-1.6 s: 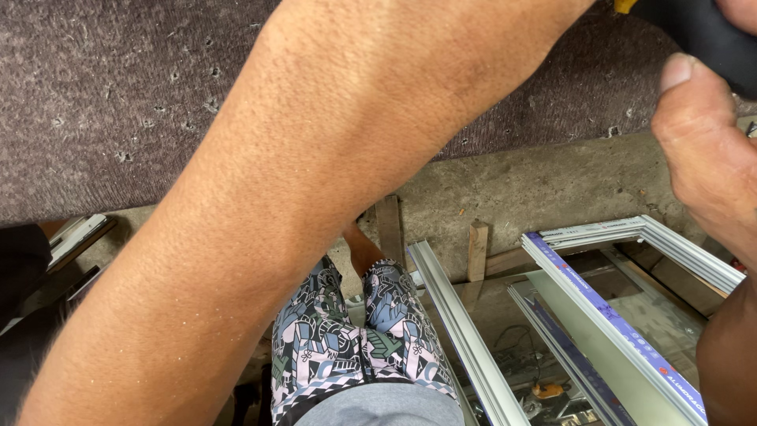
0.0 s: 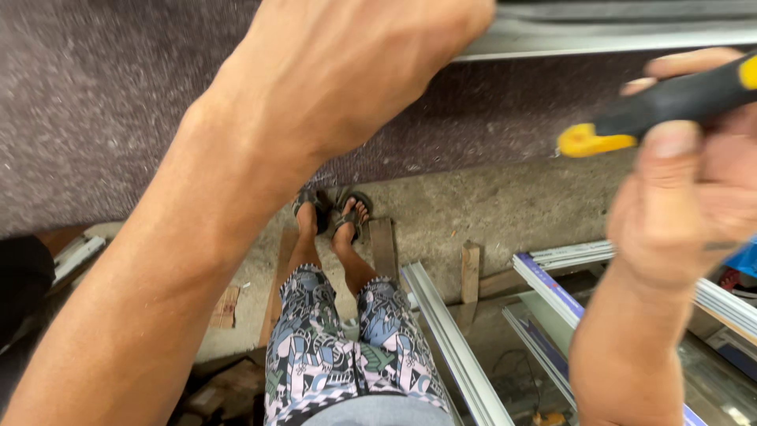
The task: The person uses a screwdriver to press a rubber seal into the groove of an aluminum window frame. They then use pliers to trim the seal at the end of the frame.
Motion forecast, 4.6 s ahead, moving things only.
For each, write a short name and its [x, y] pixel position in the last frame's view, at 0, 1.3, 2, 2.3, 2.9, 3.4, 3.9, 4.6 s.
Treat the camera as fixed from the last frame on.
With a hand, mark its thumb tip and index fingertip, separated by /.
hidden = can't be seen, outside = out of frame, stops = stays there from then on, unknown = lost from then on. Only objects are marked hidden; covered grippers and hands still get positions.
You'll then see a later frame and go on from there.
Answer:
short black and yellow screwdriver: [668, 104] outside outside outside [528, 15] outside [530, 10] outside
dark gray rubber seal strip: hidden [491, 17] [460, 29] [468, 31] [434, 35] [424, 33] [432, 41] [434, 28]
right hand: [670, 98]/[691, 65] [594, 6]/outside [618, 31]/outside [649, 10]/outside [586, 7]/outside outside [579, 49]/outside [598, 15]/outside

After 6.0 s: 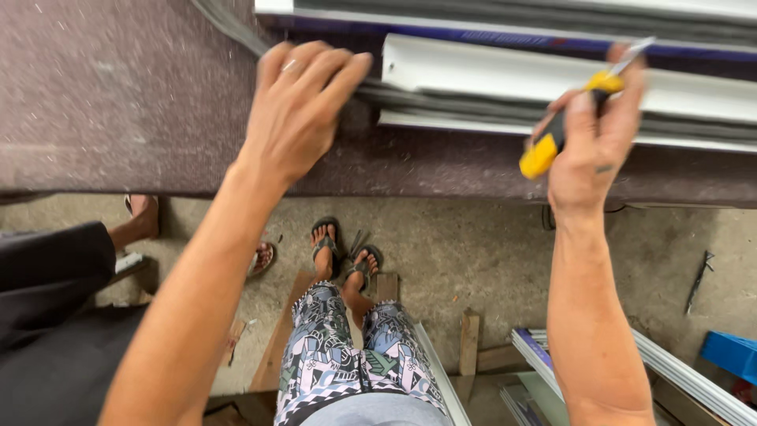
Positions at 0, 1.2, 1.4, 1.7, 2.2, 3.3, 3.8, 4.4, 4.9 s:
green-handled snips with yellow label: hidden outside outside outside outside [476, 250] [474, 258] [462, 249] [456, 257]
dark gray rubber seal strip: [390, 97] [332, 144] [336, 166] [342, 155] [384, 123] [417, 137] [416, 142] [406, 152] [395, 173]
left hand: [332, 89]/[357, 55] [280, 154]/[282, 95] [292, 168]/[301, 107] [299, 166]/[304, 106] [351, 129]/[358, 81] [439, 106]/[426, 102] [436, 101]/[424, 104] [440, 103]/[428, 107] [427, 130]/[415, 124]
right hand: [580, 95]/[617, 53] outside outside outside [498, 177]/[485, 75] [557, 314]/[476, 307] [581, 294]/[483, 302] [573, 268]/[466, 290] [571, 288]/[471, 302]

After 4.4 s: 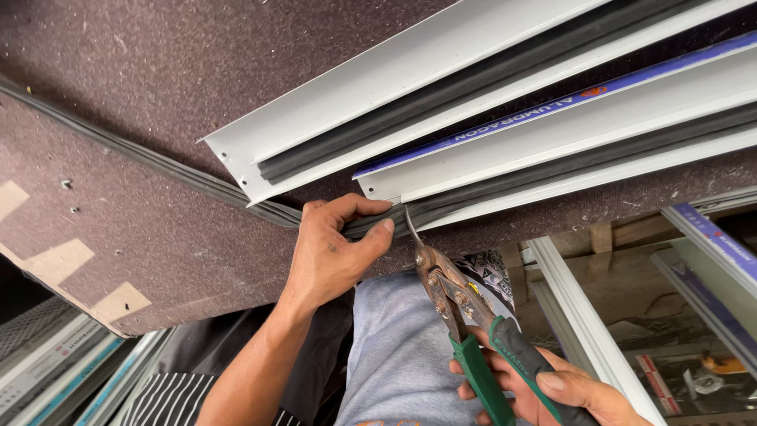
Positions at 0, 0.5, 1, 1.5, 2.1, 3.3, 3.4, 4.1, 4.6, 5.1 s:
green-handled snips with yellow label: [464, 314] [464, 314] [465, 311] [463, 304] [486, 303] [431, 289] [423, 291] [469, 248] [368, 117] [297, 97]
dark gray rubber seal strip: [402, 217] [410, 215] [407, 214] [402, 217] [360, 220] [232, 230] stops
left hand: [389, 223]/[389, 209] [396, 229]/[391, 211] [395, 228]/[394, 211] [393, 230]/[392, 212] [361, 228]/[357, 211] [324, 226]/[325, 204] [321, 228]/[321, 204] [350, 212]/[331, 191] [372, 175]/[351, 170] [361, 152]/[349, 156]
right hand: [551, 369]/[480, 336] [545, 388]/[484, 348] [542, 383]/[497, 342] [522, 385]/[494, 338] [556, 393]/[508, 328] [477, 385]/[441, 316] [469, 381]/[434, 320] [490, 361]/[491, 249] [537, 96]/[393, 7] outside

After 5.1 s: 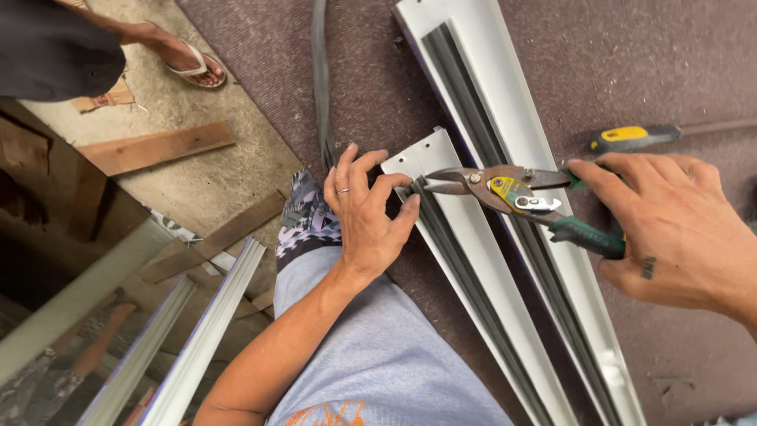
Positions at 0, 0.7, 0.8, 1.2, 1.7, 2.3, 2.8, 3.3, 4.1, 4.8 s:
green-handled snips with yellow label: [520, 198] [532, 187] [530, 187] [532, 189] [535, 184] [536, 184] [538, 184] [543, 188] [532, 181] [597, 107]
left hand: [418, 200]/[409, 188] [415, 192]/[413, 184] [416, 193]/[412, 184] [420, 194]/[413, 185] [422, 192]/[415, 183] [425, 194]/[417, 184] [425, 193]/[416, 185] [427, 195]/[401, 169] stops
right hand: [610, 261]/[583, 163] [626, 244]/[588, 143] [629, 244]/[588, 144] [634, 242]/[587, 145] [660, 239]/[592, 140] [652, 226]/[584, 138] [655, 227]/[587, 145] [660, 216]/[588, 150] [657, 203]/[580, 139] [622, 198]/[598, 118]

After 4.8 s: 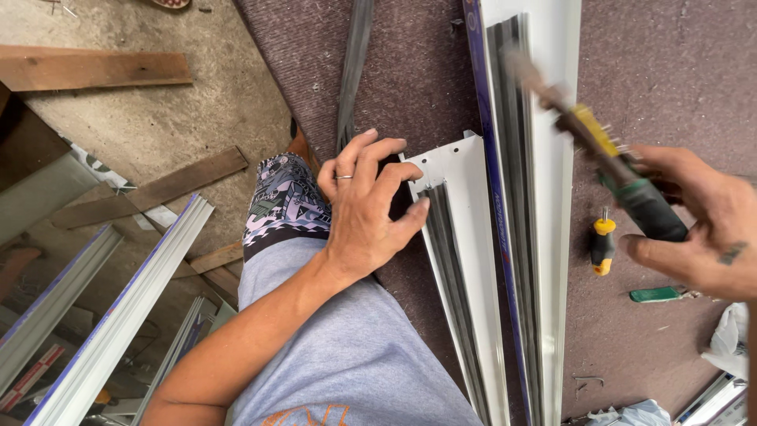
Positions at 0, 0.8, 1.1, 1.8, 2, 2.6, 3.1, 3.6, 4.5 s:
short black and yellow screwdriver: [603, 245] [603, 245] [603, 245] [613, 278] [588, 226] [554, 202] [589, 197] [582, 190] outside
green-handled snips with yellow label: [597, 144] outside [725, 190] [691, 195] stops
left hand: [427, 205]/[416, 176] [482, 240]/[495, 215] [473, 233]/[488, 199] [481, 244]/[517, 227] [486, 240]/[512, 225] [484, 235]/[502, 222] [486, 230]/[507, 216] [489, 231]/[512, 214] [507, 237]/[540, 232]
right hand: [622, 247]/[618, 165] [696, 214]/outside [685, 212]/[731, 208] [604, 305]/[644, 294] [604, 266]/[647, 273] [575, 261]/[601, 257] [594, 243]/[625, 244] [618, 255]/[637, 252] outside

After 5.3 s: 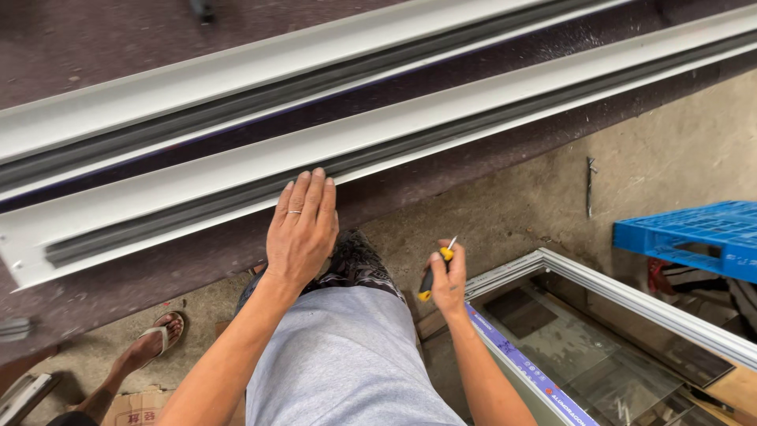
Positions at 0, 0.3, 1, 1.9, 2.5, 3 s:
short black and yellow screwdriver: [434, 273] [453, 285] [418, 342] [518, 254] [621, 223] [650, 195]
left hand: [330, 209]/[327, 179] [382, 189]/[386, 160] [439, 160]/[454, 130] [567, 145]/[593, 113] [649, 94]/[665, 70] [694, 66]/[714, 46]
right hand: [433, 257]/[438, 245] [457, 266]/[462, 256] [430, 323]/[437, 315] [519, 240]/[524, 232] [621, 209]/[623, 203] [651, 184]/[650, 179]

